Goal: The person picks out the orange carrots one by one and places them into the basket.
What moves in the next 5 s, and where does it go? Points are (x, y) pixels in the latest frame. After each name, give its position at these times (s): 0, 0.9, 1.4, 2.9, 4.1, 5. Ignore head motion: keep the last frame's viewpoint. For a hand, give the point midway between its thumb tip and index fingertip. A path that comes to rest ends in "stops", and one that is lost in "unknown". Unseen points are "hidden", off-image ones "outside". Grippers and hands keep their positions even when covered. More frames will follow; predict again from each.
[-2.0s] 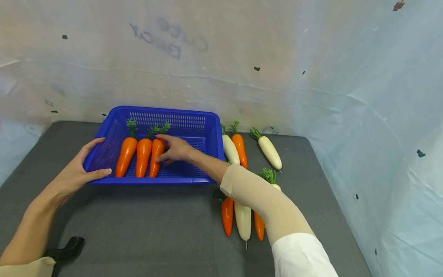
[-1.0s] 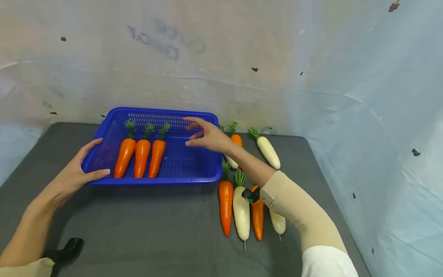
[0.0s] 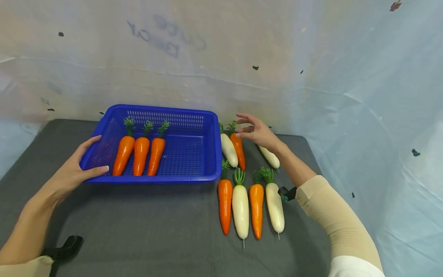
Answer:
orange toy carrot: (238, 149) (238, 149) (238, 150) (234, 136) (194, 138) (173, 150)
right hand: (234, 125) (236, 142) (231, 145) (231, 127) (187, 128) (167, 141)

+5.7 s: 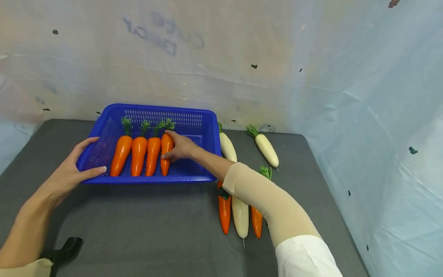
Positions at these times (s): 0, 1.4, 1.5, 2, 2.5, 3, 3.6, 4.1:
right hand: (159, 144) (191, 135) (195, 136) (218, 142) (236, 158) (249, 174) (256, 188) (254, 193)

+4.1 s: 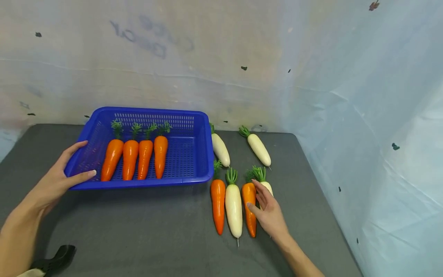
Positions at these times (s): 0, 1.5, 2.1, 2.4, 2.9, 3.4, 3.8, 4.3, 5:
light orange toy carrot: (250, 208) (249, 198) (244, 183) (239, 176) (229, 165) (214, 153) (205, 148) (192, 144) (181, 145)
white toy radish: (267, 193) (274, 199) (273, 215) stops
right hand: (248, 193) (243, 182) (237, 167) (232, 161) (221, 151) (207, 140) (197, 135) (184, 131) (172, 134)

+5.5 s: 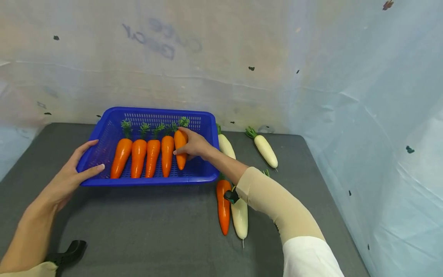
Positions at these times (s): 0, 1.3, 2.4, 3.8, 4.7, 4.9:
white toy radish: (239, 214) (239, 214) (239, 214) (239, 214) (260, 208) (250, 213)
right hand: (173, 140) (176, 138) (206, 147) (218, 187) (217, 192) (217, 191)

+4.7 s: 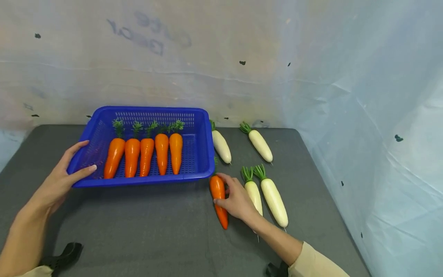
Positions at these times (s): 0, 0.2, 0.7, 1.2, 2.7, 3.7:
dark orange toy carrot: (219, 201) (219, 201) (223, 192) (223, 166) (187, 137) (183, 147)
white toy radish: (254, 202) (243, 208) stops
right hand: (213, 188) (213, 187) (216, 177) (216, 151) (180, 125) (177, 136)

